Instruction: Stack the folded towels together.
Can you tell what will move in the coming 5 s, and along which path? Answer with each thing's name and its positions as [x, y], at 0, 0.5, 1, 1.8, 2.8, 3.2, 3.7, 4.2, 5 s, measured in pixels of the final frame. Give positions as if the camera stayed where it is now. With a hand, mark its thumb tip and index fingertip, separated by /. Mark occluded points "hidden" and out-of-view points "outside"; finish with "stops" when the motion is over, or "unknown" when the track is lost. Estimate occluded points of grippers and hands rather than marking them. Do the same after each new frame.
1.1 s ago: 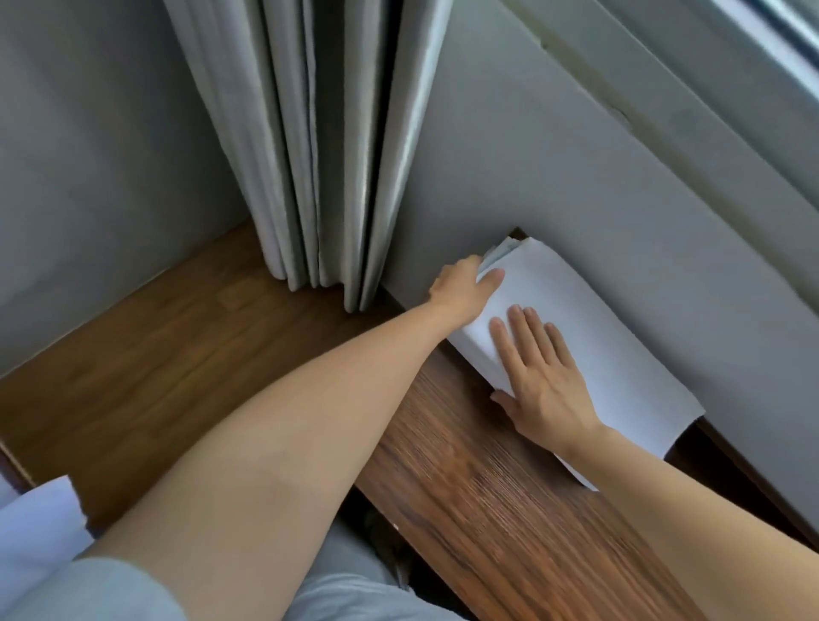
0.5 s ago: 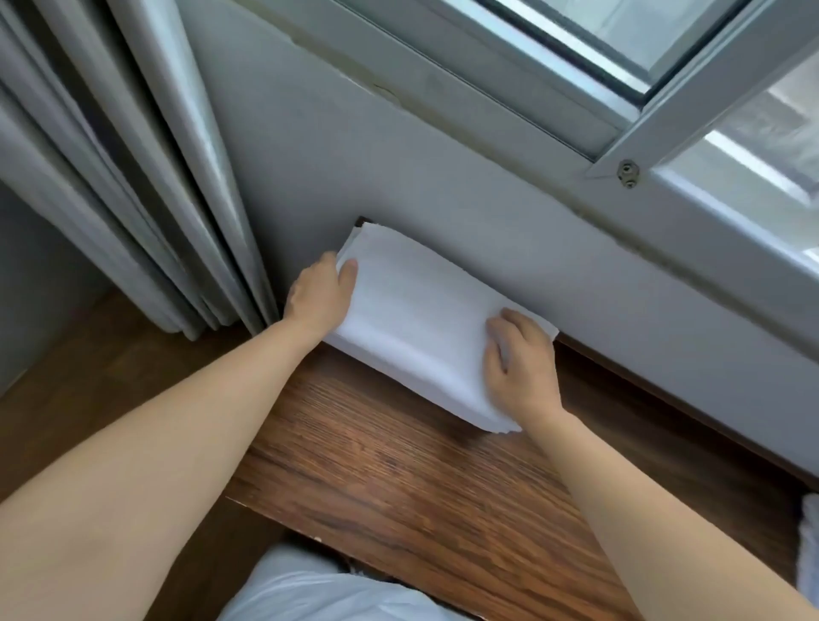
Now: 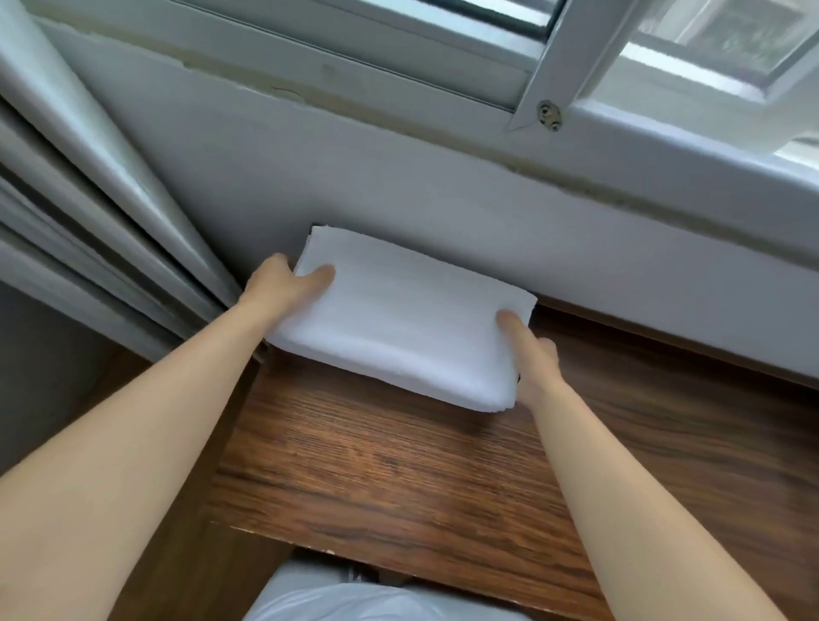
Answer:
stack of small folded white towels: [403, 318] [405, 315] [401, 314] [411, 318] [411, 317] [409, 313] [408, 318] [425, 340] [713, 543]
left hand: [332, 266]/[308, 277] [342, 266]/[313, 280] [345, 268]/[320, 284] [351, 264]/[318, 272] [356, 267]/[317, 284] [355, 267]/[321, 284] [353, 267]/[323, 284] [366, 283]/[339, 283] [693, 454]/[640, 415]
right hand: [496, 313]/[512, 338] [481, 310]/[487, 323] [483, 304]/[483, 316] [495, 313]/[488, 327] [500, 298]/[482, 319] [507, 286]/[484, 319] [493, 308]/[482, 320] [529, 342]/[511, 346] outside/[782, 562]

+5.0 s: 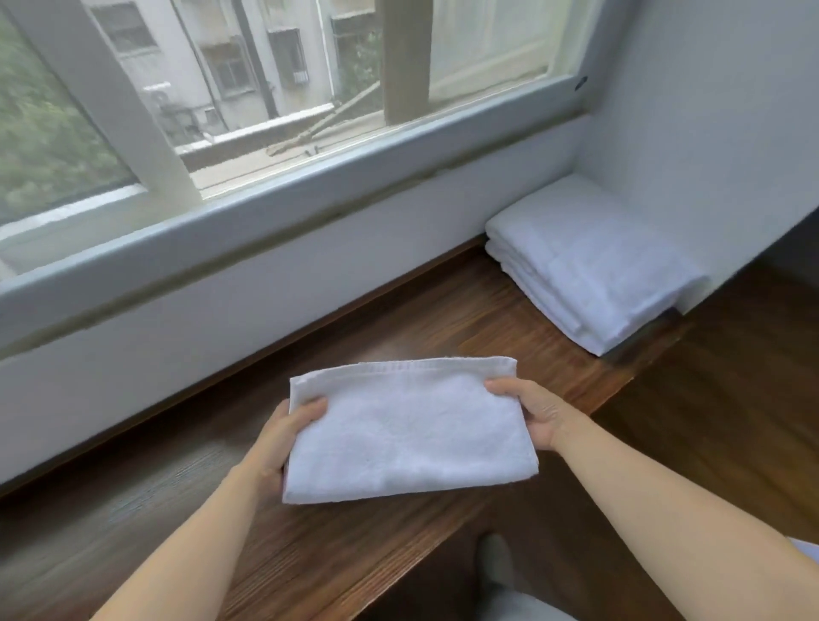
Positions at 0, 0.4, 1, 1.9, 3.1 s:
stack of small folded white towels: [409, 430] [456, 411] [478, 357] [652, 202] [633, 218]
left hand: [331, 400]/[317, 395] [410, 369]/[397, 381] [379, 285]/[370, 291] [608, 133]/[595, 137] [627, 195]/[619, 181]
right hand: [477, 394]/[472, 390] [526, 381]/[517, 386] [571, 330]/[574, 329] [729, 207]/[745, 209] [698, 234]/[740, 224]

